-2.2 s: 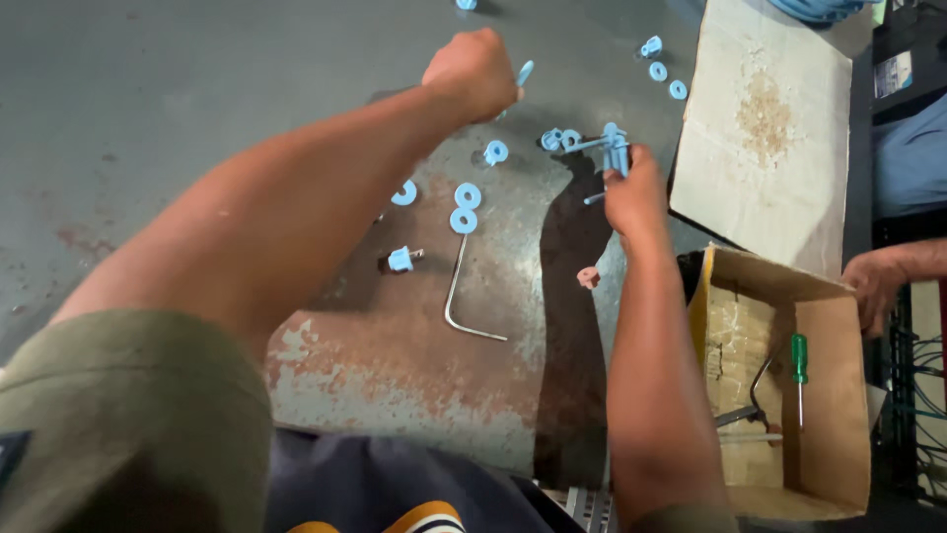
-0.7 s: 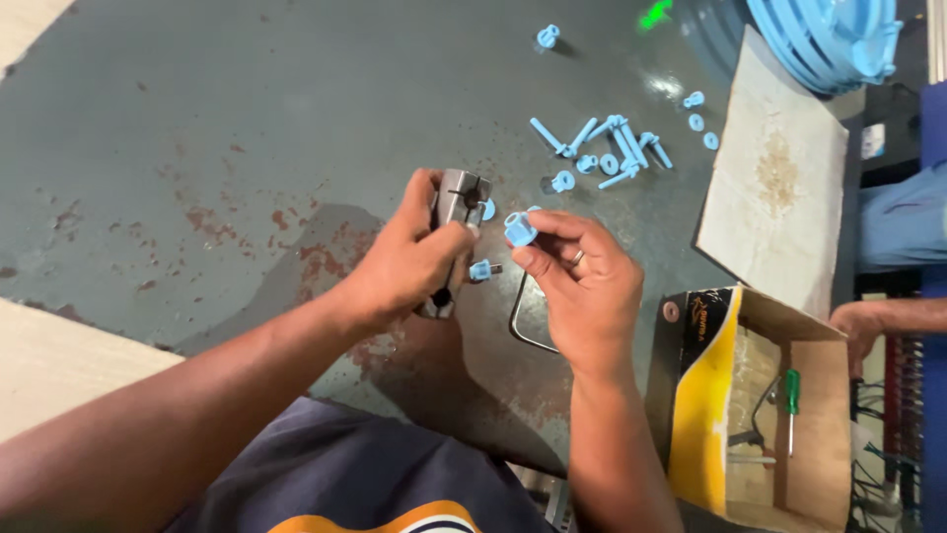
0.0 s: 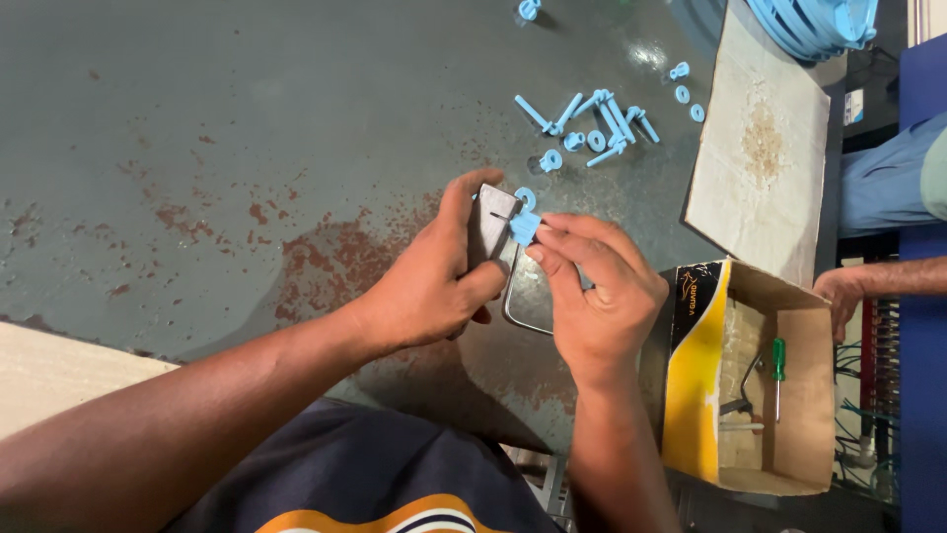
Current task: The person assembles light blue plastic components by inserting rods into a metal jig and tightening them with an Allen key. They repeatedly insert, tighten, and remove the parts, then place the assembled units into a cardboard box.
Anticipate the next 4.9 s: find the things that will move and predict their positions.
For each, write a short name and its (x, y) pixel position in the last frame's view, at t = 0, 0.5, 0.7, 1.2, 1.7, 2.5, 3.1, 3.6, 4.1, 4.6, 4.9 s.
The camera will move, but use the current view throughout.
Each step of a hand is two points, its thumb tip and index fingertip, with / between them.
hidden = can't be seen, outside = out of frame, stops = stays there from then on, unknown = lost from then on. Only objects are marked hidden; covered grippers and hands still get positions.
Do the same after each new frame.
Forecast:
metal jig block: (491, 237) (508, 251) (470, 229) (428, 229) (447, 245) (468, 279) (470, 311) (471, 311) (479, 317) (524, 271) (524, 281)
Allen key: (507, 308) (507, 308) (507, 308) (509, 280) (520, 310) (539, 333) (532, 312) (517, 312) (519, 305) (550, 290) (568, 281)
light blue plastic nut: (524, 227) (527, 240) (502, 202) (464, 176) (475, 193) (491, 216) (488, 249) (483, 250) (491, 255) hidden hidden
threaded metal pin: (543, 227) (522, 216) (514, 213) (477, 182) (487, 194) (502, 211) (499, 245) (493, 245) (501, 248) hidden hidden
left hand: (498, 268)/(496, 176) (515, 287)/(516, 188) (503, 217)/(491, 181) (470, 185)/(440, 152) (475, 184)/(459, 169) (482, 190)/(490, 207) (484, 219)/(499, 256) (479, 219)/(496, 255) (489, 222)/(498, 248) (557, 262)/(528, 234) (565, 251)/(527, 241)
right hand: (531, 243)/(547, 232) (534, 247)/(542, 235) (584, 253)/(610, 204) (507, 325)/(514, 316) (524, 358)/(525, 354) (540, 343)/(538, 331) (535, 395)/(538, 370) (526, 383)/(524, 365) (518, 372)/(529, 364) (509, 349)/(511, 337) (532, 320)/(527, 311)

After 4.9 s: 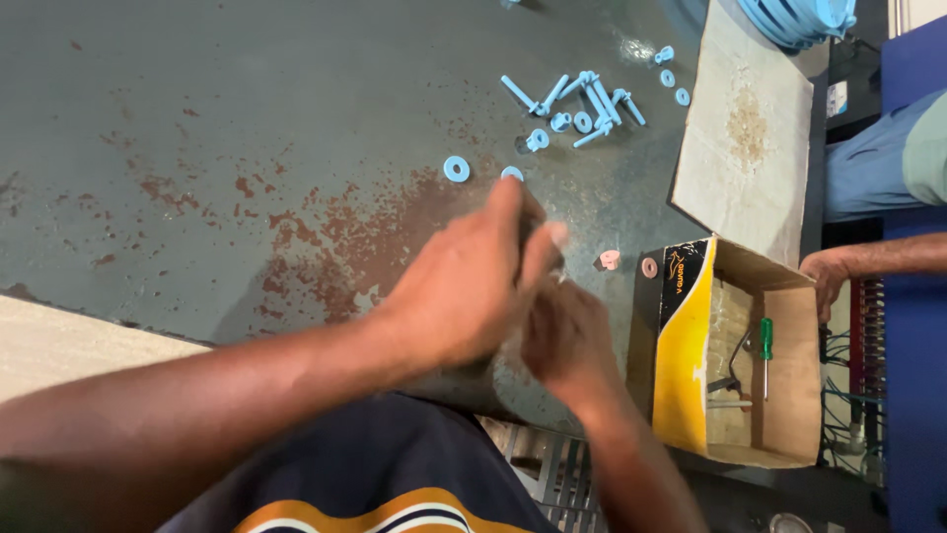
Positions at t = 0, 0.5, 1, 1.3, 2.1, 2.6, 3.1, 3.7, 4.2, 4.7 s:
metal jig block: (516, 262) (515, 278) (514, 293) (515, 320) (490, 282) (488, 326) (507, 325) (492, 316) (489, 311) (480, 317)
Allen key: (559, 263) (593, 247) (579, 299) (549, 310) (551, 275) (615, 194) (629, 188) (628, 187) (612, 178) (592, 206)
threaded metal pin: hidden hidden hidden hidden hidden hidden hidden hidden (569, 246) (555, 264)
left hand: (558, 230)/(520, 222) (567, 277)/(527, 261) (579, 217)/(543, 193) (587, 224)/(546, 201) (558, 182)/(520, 172) (563, 229)/(530, 213) (604, 230)/(569, 201) (582, 216)/(545, 192) (567, 207)/(532, 184) (552, 228)/(519, 210)
right hand: (526, 304)/(520, 295) (626, 212)/(609, 203) (588, 347)/(579, 317) (529, 355)/(526, 358) (557, 339)/(542, 332) (668, 196)/(664, 176) (671, 169)/(649, 153) (709, 180)/(691, 168) (679, 152)/(664, 144) (649, 184)/(625, 175)

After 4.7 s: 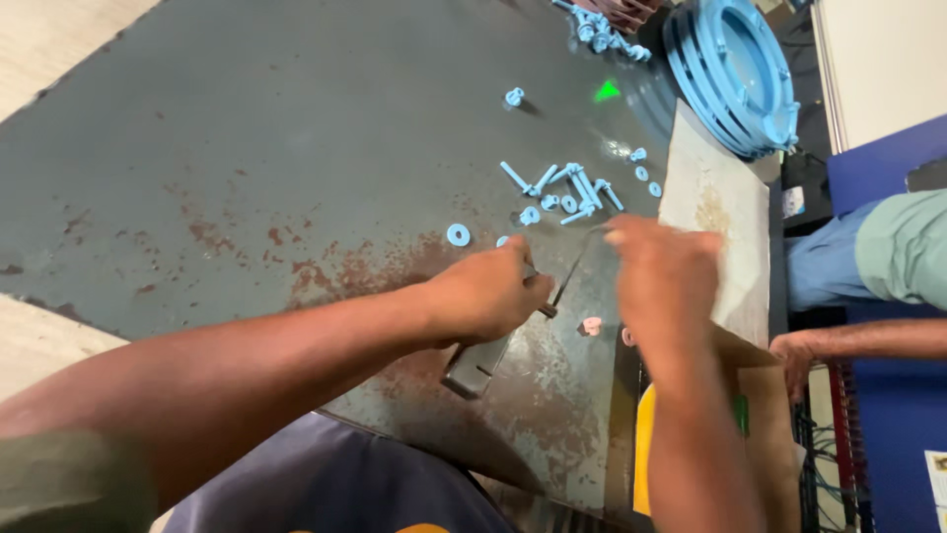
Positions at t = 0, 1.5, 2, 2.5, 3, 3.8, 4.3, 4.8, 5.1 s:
metal jig block: (479, 355) (467, 357) (468, 362) (462, 309) (430, 303) (473, 289) (479, 359) (425, 381) (401, 301)
Allen key: (579, 259) (578, 269) (579, 283) (532, 360) (499, 344) (497, 353) stops
light blue plastic nut: hidden hidden hidden hidden hidden hidden (503, 310) (503, 257) (504, 230)
threaded metal pin: (547, 309) (536, 322) (539, 330) (499, 293) (533, 285) hidden hidden hidden hidden
left hand: (545, 277)/(517, 262) (531, 292)/(501, 290) (543, 299)/(514, 284) (502, 221)/(475, 219) (473, 218)/(451, 229) (505, 228)/(509, 244) (510, 274)/(500, 283) (467, 278)/(447, 274) (421, 217)/(411, 225)
right hand: (627, 245)/(607, 237) (623, 268)/(615, 251) (641, 271)/(619, 257) (555, 381)/(555, 367) (520, 292)/(530, 273) (734, 392)/(733, 386) (513, 344)/(523, 309) (477, 321)/(489, 299) (496, 223)/(507, 208)

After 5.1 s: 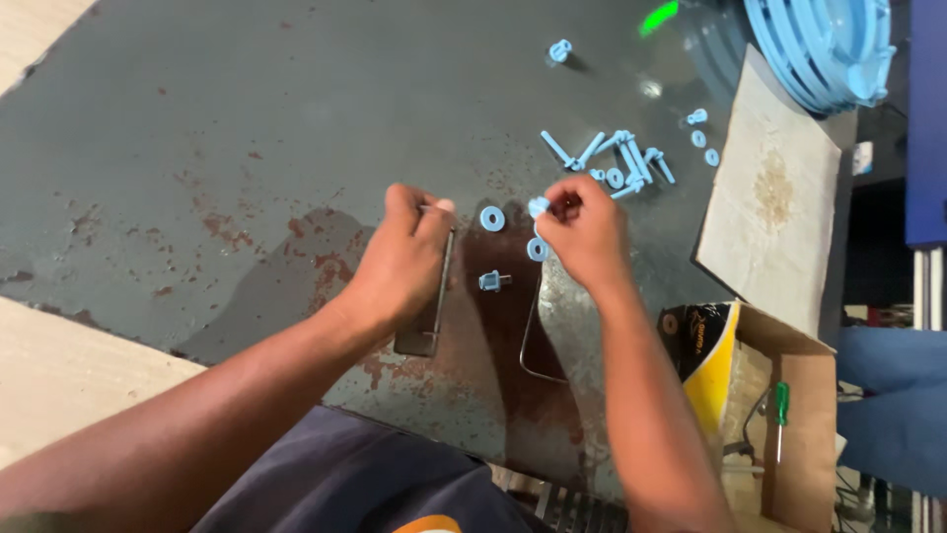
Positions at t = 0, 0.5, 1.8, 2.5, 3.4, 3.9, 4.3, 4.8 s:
metal jig block: (429, 296) (436, 280) (514, 328) (507, 283) (547, 280) (547, 287) (557, 323) (568, 354)
Allen key: (527, 338) (527, 338) (527, 338) (533, 348) (576, 358) (590, 350) (592, 367) (578, 419)
light blue plastic nut: (539, 209) (553, 178) stops
light blue plastic nut: (490, 281) (525, 276) hidden hidden (557, 282) (557, 287) hidden hidden
threaded metal pin: (506, 280) hidden hidden hidden (567, 287) (566, 293) (575, 322) hidden
left hand: (454, 206)/(441, 211) (469, 199)/(469, 225) (565, 281)/(547, 273) (548, 241)/(536, 234) (561, 313)/(558, 265) (561, 320)/(556, 276) (566, 354)/(572, 305) (594, 380)/(584, 336)
right hand: (534, 208)/(547, 192) (507, 281)/(523, 254) (566, 357)/(582, 331) (542, 391)/(548, 387) (591, 376)/(584, 349) (609, 400)/(609, 372) (610, 410)/(602, 371) (559, 449)/(552, 471)

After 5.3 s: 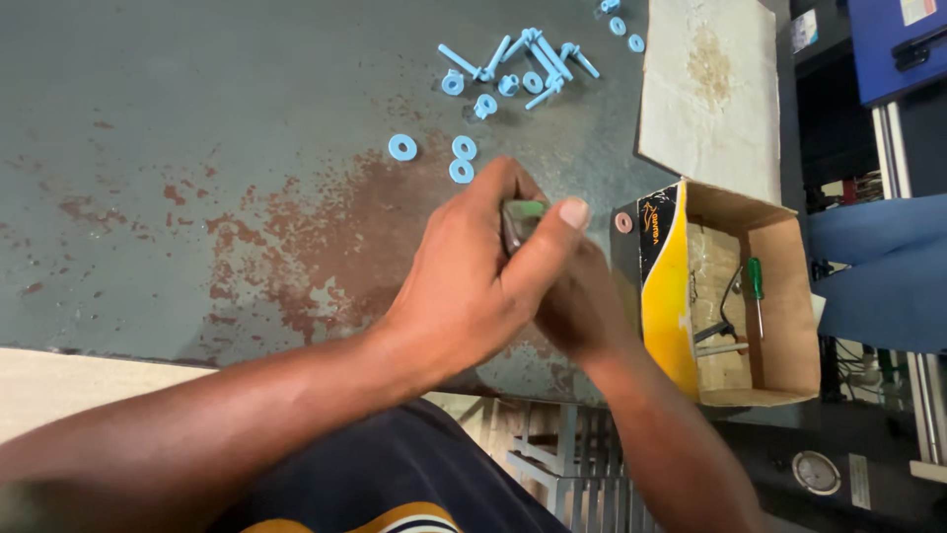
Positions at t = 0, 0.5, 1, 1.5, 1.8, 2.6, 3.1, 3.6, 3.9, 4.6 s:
metal jig block: (522, 225) (504, 176) (524, 194) (455, 173) (460, 184) (488, 241) (521, 212) (424, 248) (410, 307) (418, 277)
Allen key: (557, 282) (604, 193) (553, 232) (513, 261) (492, 277) (549, 191) (516, 224) (488, 252) (556, 183) (539, 216)
threaded metal pin: hidden hidden hidden (506, 199) hidden hidden hidden (519, 189) (526, 251) (505, 218)
left hand: (571, 217)/(525, 225) (547, 171)/(506, 181) (567, 191)/(527, 189) (494, 154)/(470, 165) (496, 183)/(463, 175) (524, 241)/(487, 233) (554, 223)/(520, 218) (517, 143)/(493, 147) (515, 209)/(490, 227) (494, 174)/(475, 193)
right hand: (515, 259)/(509, 242) (654, 196)/(656, 188) (507, 258)/(494, 231) (570, 272)/(549, 234) (492, 338)/(462, 335) (610, 152)/(595, 149) (470, 281)/(490, 237) (483, 339)/(469, 334) (601, 150)/(585, 137) (605, 257)/(594, 237)

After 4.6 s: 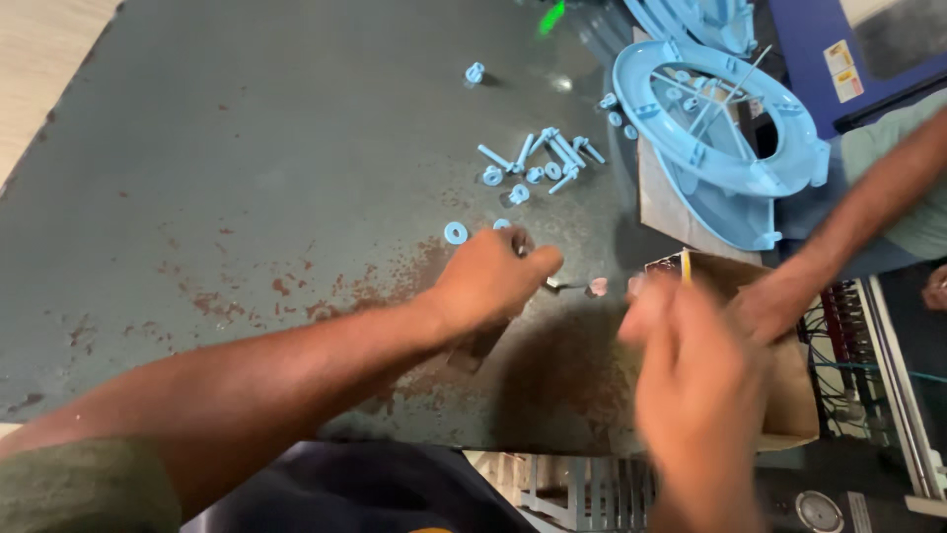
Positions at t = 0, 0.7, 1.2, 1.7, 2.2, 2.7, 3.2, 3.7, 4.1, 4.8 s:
metal jig block: (482, 338) (493, 338) (495, 314) (482, 307) (473, 312) (475, 323) (456, 345) (429, 295) (485, 294) (571, 388)
Allen key: (595, 287) (533, 335) (539, 318) (527, 317) (570, 354) (532, 318) (587, 273) (516, 272) (564, 282) (564, 282)
threaded metal pin: (550, 284) (567, 289) (566, 269) (552, 266) (539, 266) (544, 266) (506, 294) (470, 321) hidden hidden
left hand: (550, 251)/(525, 264) (568, 254)/(555, 270) (564, 229)/(548, 251) (547, 223)/(536, 239) (535, 233)/(518, 253) (539, 238)/(512, 248) (520, 260)/(499, 283) (466, 219)/(456, 237) (526, 258)/(518, 246) (604, 314)/(595, 334)
right hand: (651, 319)/(637, 303) (514, 379)/(525, 389) (533, 367)/(526, 360) (509, 373)/(511, 367) (534, 362)/(540, 390) (517, 373)/(512, 346) (656, 249)/(636, 230) (522, 299)/(532, 276) (609, 342)/(609, 327) (605, 364)/(617, 333)

